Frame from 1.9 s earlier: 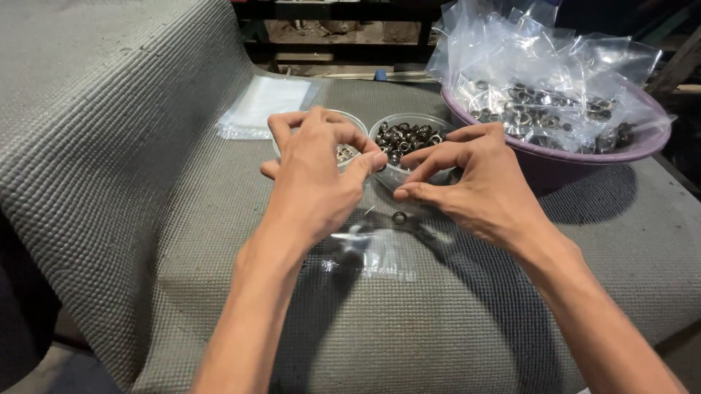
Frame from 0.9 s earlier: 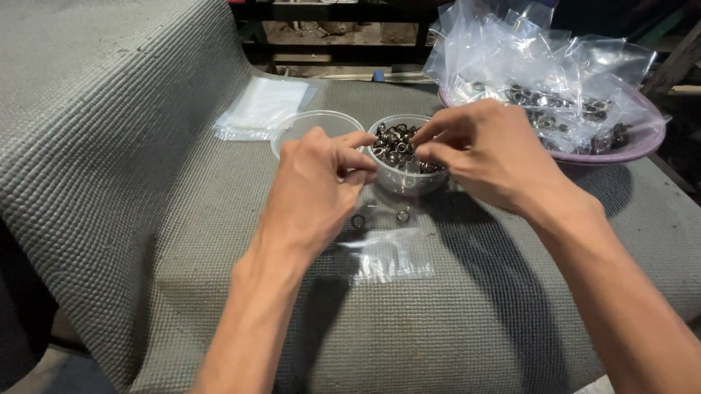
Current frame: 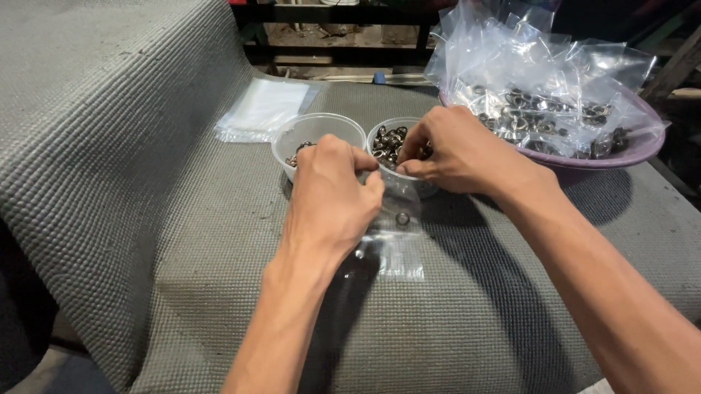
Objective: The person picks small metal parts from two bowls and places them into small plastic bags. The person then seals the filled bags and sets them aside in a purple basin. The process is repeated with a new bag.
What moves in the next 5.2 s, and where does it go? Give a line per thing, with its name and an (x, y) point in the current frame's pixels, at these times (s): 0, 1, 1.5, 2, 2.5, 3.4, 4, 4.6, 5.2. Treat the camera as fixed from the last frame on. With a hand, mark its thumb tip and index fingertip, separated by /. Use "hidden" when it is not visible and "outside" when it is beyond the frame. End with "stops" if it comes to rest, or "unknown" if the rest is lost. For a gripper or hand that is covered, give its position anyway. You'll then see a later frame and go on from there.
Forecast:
small clear plastic bag: (390, 228) (397, 224) (379, 226) (375, 223) (378, 220) (383, 214) (383, 210) (386, 212) (380, 208)
left hand: (376, 185)/(381, 182) (374, 181)/(376, 192) (343, 134)/(352, 144) (309, 159)/(318, 156) (355, 131)/(370, 128) (345, 175)/(372, 164) (340, 164)/(368, 169) (345, 172)/(371, 162) (360, 172)/(387, 162)
right hand: (401, 165)/(401, 173) (379, 161)/(378, 177) (394, 165)/(385, 166) (393, 165)/(386, 166) (379, 189)/(385, 170) (406, 134)/(406, 138) (395, 170)/(403, 179) (411, 144)/(407, 139) (385, 176)/(375, 170)

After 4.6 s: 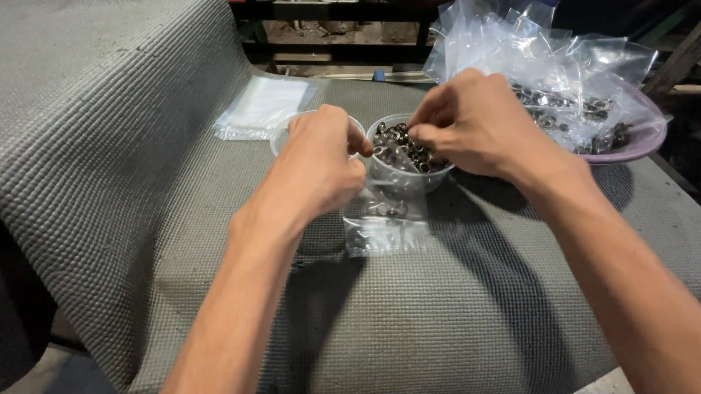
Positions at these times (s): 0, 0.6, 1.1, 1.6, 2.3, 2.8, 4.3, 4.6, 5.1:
left hand: (344, 167)/(370, 158) (360, 167)/(386, 157) (313, 165)/(314, 159) (311, 166)/(311, 167) (342, 125)/(329, 135) (404, 175)/(381, 178) (352, 183)/(371, 169) (340, 175)/(355, 162) (324, 173)/(343, 163)
right hand: (411, 139)/(407, 134) (385, 171)/(374, 165) (384, 199)/(380, 168) (383, 193)/(380, 167) (378, 204)/(379, 167) (381, 203)/(381, 168) (411, 163)/(420, 166) (411, 172)/(428, 169) (412, 173)/(432, 158)

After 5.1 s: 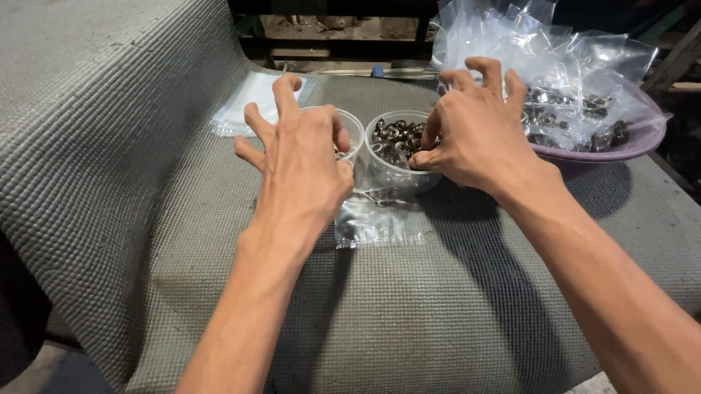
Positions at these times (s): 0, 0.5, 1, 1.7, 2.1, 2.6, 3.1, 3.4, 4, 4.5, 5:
small clear plastic bag: (381, 205) (381, 205) (367, 203) (364, 202) (363, 202) (361, 201) (366, 209) (363, 202) (377, 194) (380, 203) (381, 199)
left hand: (322, 171)/(341, 160) (333, 162)/(331, 170) (358, 148)/(348, 157) (310, 151)/(304, 156) (323, 127)/(310, 126) (405, 129)/(387, 121) (401, 168)/(401, 154) (382, 169)/(375, 162) (349, 167)/(379, 158) (335, 143)/(363, 152) (346, 151)/(362, 146)
right hand: (411, 170)/(431, 156) (407, 134)/(421, 140) (365, 167)/(375, 163) (368, 189)/(376, 158) (367, 184)/(378, 156) (364, 190)/(366, 146) (370, 190)/(366, 154) (383, 181)/(366, 156) (381, 156)/(371, 152) (391, 179)/(396, 177) (383, 103)/(388, 119)

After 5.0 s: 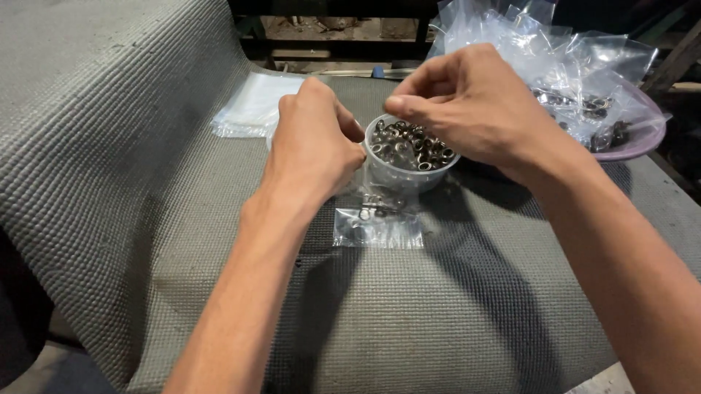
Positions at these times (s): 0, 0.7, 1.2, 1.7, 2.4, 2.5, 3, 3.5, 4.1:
small clear plastic bag: (381, 199) (376, 202) (376, 203) (368, 208) stops
left hand: (346, 151)/(362, 147) (325, 154)/(312, 144) (331, 153)/(310, 145) (368, 98)/(366, 113) (336, 158)/(365, 139) (341, 155)/(364, 141) (343, 155)/(363, 146) stops
right hand: (383, 104)/(388, 120) (376, 155)/(377, 153) (374, 159)/(377, 159) (388, 160)/(379, 148) (404, 112)/(406, 130) (403, 152)/(402, 150) (392, 169)/(393, 176) (401, 164)/(401, 166) (402, 151)/(400, 138)

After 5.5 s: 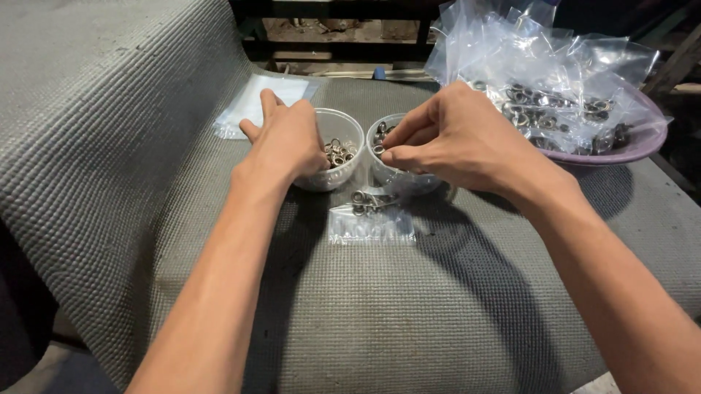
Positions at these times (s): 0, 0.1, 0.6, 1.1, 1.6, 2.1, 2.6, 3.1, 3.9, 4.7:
left hand: (306, 169)/(318, 159) (293, 163)/(314, 166) (330, 137)/(320, 137) (375, 182)/(385, 166) (341, 163)/(374, 156) (335, 162)/(374, 154) (336, 162)/(375, 154) (342, 161)/(373, 151) (301, 164)/(318, 159) (319, 158)/(319, 158)
right hand: (383, 162)/(378, 154) (383, 164)/(379, 154) (377, 164)/(375, 156) (390, 161)/(373, 157) (383, 170)/(414, 176) (399, 145)/(405, 158) (394, 169)/(401, 159) (388, 127)/(404, 144) (377, 165)/(375, 159) (376, 164)/(375, 164)

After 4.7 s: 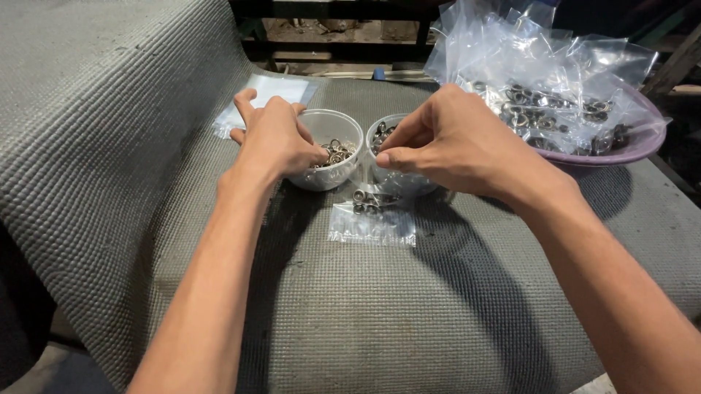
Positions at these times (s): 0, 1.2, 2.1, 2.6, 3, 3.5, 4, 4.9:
left hand: (319, 157)/(319, 157) (326, 140)/(317, 141) (393, 129)/(404, 133) (325, 151)/(332, 143) (310, 166)/(330, 165) (320, 166)/(327, 165) (378, 131)/(381, 122) (300, 156)/(324, 163)

